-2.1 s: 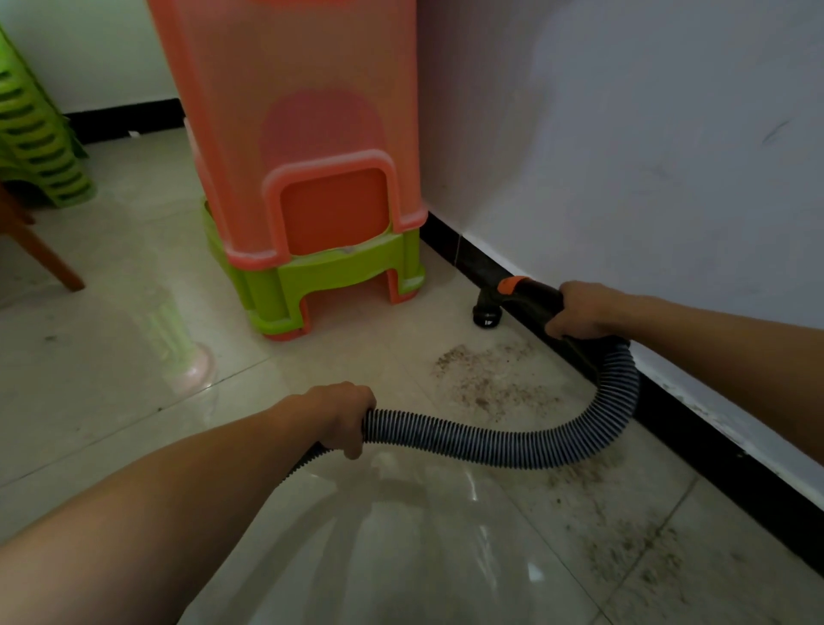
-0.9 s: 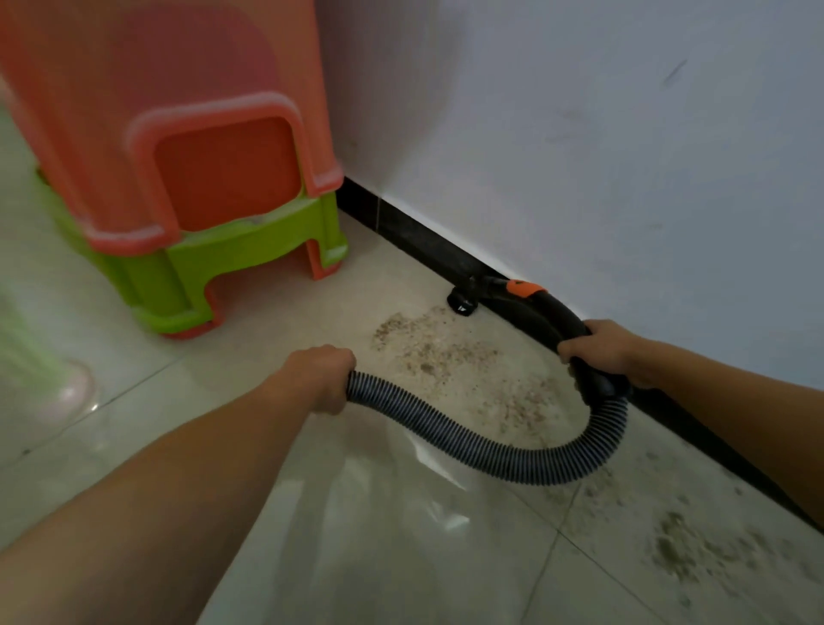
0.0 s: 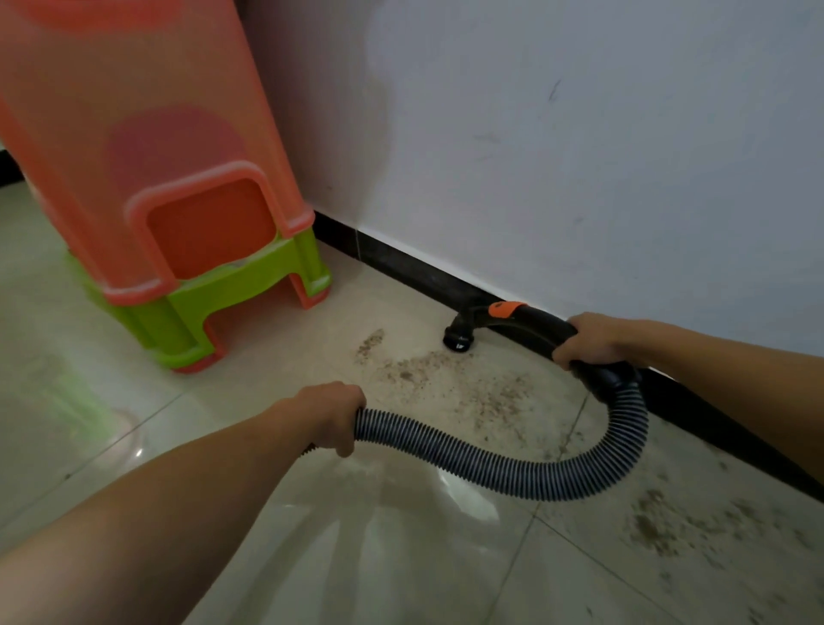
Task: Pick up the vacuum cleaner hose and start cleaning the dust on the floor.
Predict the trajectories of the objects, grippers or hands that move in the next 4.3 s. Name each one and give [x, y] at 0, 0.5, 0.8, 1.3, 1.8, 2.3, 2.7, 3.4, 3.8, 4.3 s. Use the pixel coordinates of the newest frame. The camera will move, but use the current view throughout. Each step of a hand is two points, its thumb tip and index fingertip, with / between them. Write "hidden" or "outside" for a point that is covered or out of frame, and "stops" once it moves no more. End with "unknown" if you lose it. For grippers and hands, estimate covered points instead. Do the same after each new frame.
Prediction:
black vacuum hose with orange-trimmed handle: [627, 415] [607, 427] [582, 430] [537, 399] [515, 402] [572, 392] [638, 414] [601, 441] [616, 445] [631, 408]
left hand: [341, 451]/[350, 428] [309, 457]/[320, 437] [285, 461]/[298, 437] [268, 460]/[280, 434] [250, 477]/[261, 450] [255, 480]/[266, 456] [300, 504]/[303, 475] [274, 526]/[284, 495] [293, 518]/[304, 484] [332, 484]/[336, 452]
right hand: [562, 366]/[564, 356] [540, 377]/[543, 364] [517, 382]/[515, 367] [481, 353]/[488, 340] [455, 364]/[454, 349] [504, 356]/[504, 346] [553, 376]/[545, 366] [520, 403]/[502, 382] [531, 411]/[514, 389] [541, 350]/[551, 323]

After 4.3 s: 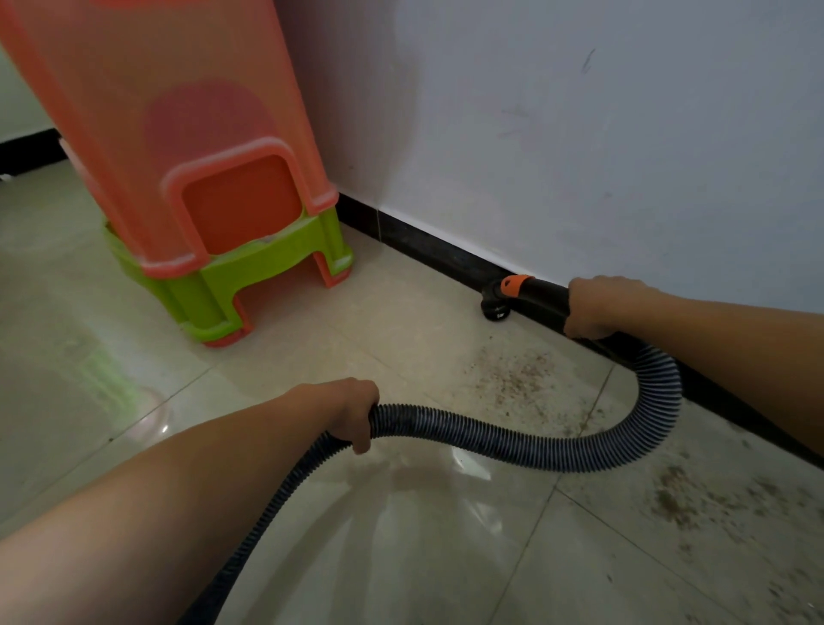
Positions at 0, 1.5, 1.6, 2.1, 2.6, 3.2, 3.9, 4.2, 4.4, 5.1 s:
black vacuum hose with orange-trimmed handle: [659, 380] [694, 461] [705, 457] outside [793, 529] [716, 501] outside outside [818, 496] outside
left hand: [361, 449]/[365, 419] [353, 459]/[365, 438] [355, 464]/[364, 444] [425, 503]/[426, 477] [378, 502]/[382, 482] [330, 512]/[336, 486] [365, 545]/[374, 515] [383, 513]/[385, 483] [384, 501]/[386, 471] [460, 466]/[475, 443]
right hand: [567, 324]/[577, 298] [620, 403]/[615, 387] [638, 400]/[635, 387] [733, 459]/[714, 432] [675, 454]/[662, 429] [617, 433]/[603, 409] [736, 473]/[701, 451] [715, 428]/[710, 415] [708, 416]/[720, 409] [815, 564]/[818, 538]

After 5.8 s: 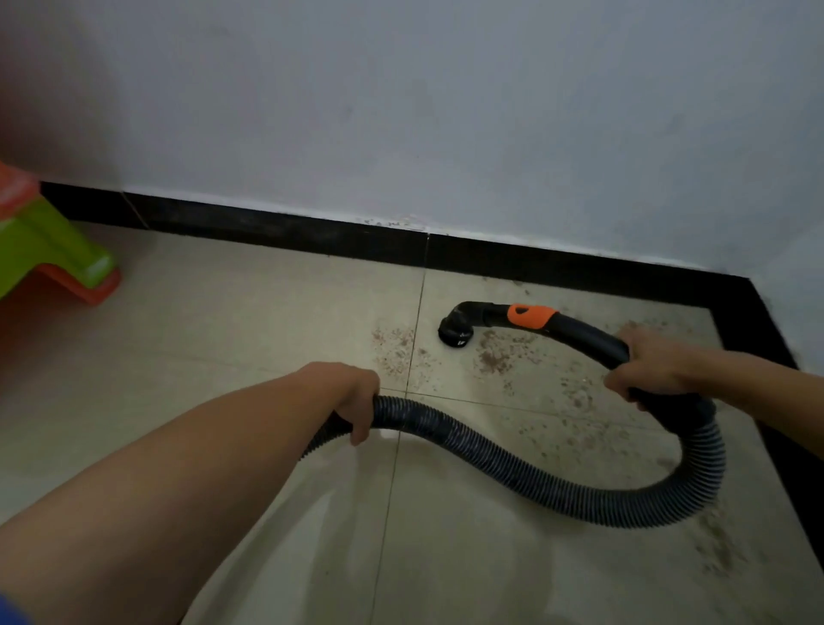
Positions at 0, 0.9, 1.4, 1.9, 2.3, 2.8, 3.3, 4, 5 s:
black vacuum hose with orange-trimmed handle: [702, 446] [647, 470] [585, 447] [607, 440] [588, 441] [487, 370] [477, 365] [674, 451] [740, 485]
left hand: [355, 447]/[359, 408] [292, 483]/[295, 440] [260, 469]/[262, 421] [276, 469]/[276, 422] [267, 466]/[268, 419] [222, 472]/[224, 430] [226, 466]/[230, 427] [354, 449]/[356, 414] [348, 444]/[355, 405]
right hand: [614, 391]/[612, 371] [564, 416]/[553, 394] [514, 392]/[511, 370] [538, 386]/[536, 365] [516, 381]/[520, 367] [380, 327]/[380, 314] [363, 313]/[361, 291] [580, 364]/[591, 346] [671, 378]/[679, 375]

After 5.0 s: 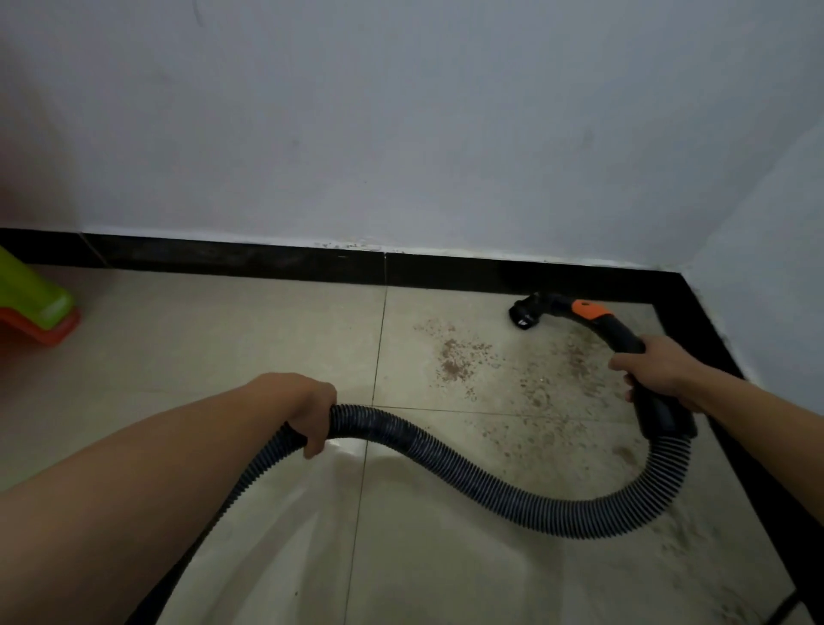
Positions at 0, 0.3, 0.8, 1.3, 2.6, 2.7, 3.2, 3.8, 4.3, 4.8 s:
black vacuum hose with orange-trimmed handle: [668, 457] [619, 453] [595, 442] [756, 512] [734, 460] [782, 467] outside [820, 546] [741, 501] [718, 515]
left hand: [308, 458]/[316, 420] [271, 464]/[282, 418] [252, 484]/[267, 438] [393, 450]/[404, 418] [338, 499]/[342, 461] [387, 506]/[390, 464] [363, 559]/[378, 533] [339, 563]/[353, 528] [303, 562]/[316, 525] [285, 543]/[298, 506]
right hand: [610, 368]/[617, 364] [566, 366]/[573, 359] [514, 367]/[516, 352] [648, 417]/[645, 398] [613, 386]/[609, 370] [637, 395]/[631, 376] [736, 466]/[714, 445] [653, 461]/[632, 441] [603, 417]/[600, 398] [588, 431]/[581, 413]

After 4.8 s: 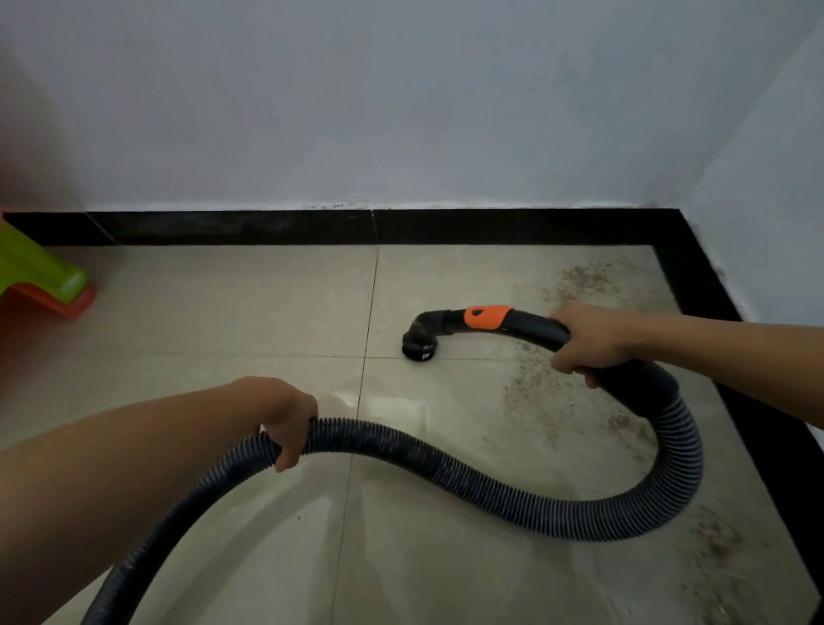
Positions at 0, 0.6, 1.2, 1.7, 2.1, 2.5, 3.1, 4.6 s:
black vacuum hose with orange-trimmed handle: [677, 432] outside outside hidden outside outside [513, 387] [449, 401]
left hand: [278, 471]/[292, 443] [379, 591]/[389, 560] [446, 516]/[445, 482] [434, 337]/[414, 325] [530, 86]/[521, 140] [506, 106]/[483, 127] [470, 168]/[458, 170] [477, 221]/[475, 239]
right hand: [562, 364]/[555, 348] [706, 522]/[692, 477] outside outside outside/[816, 110] [483, 86]/[528, 145] [523, 515]/[591, 487] [432, 318]/[451, 320]

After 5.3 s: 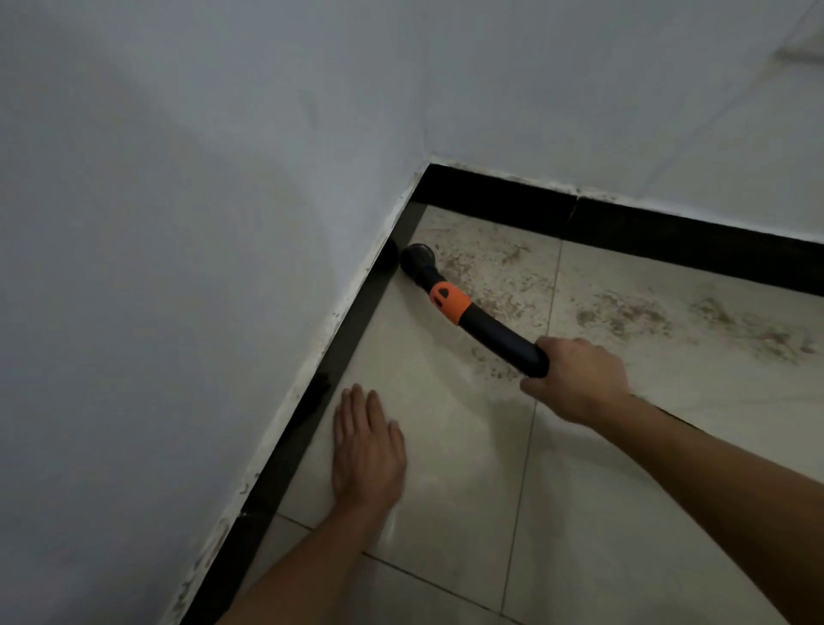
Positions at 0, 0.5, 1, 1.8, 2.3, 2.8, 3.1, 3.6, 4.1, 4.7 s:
black vacuum hose with orange-trimmed handle: [521, 354] [510, 279] [579, 314] [640, 393] [616, 384] [670, 390] [711, 433] [633, 426] [764, 448] [695, 485]
right hand: [521, 376]/[534, 362] [502, 300]/[518, 288] [565, 330]/[588, 320] [577, 331]/[597, 317] [576, 313]/[583, 312] [610, 311]/[620, 309] [640, 349]/[645, 344] [566, 346]/[576, 338] [686, 355]/[695, 348] [618, 388]/[625, 382]

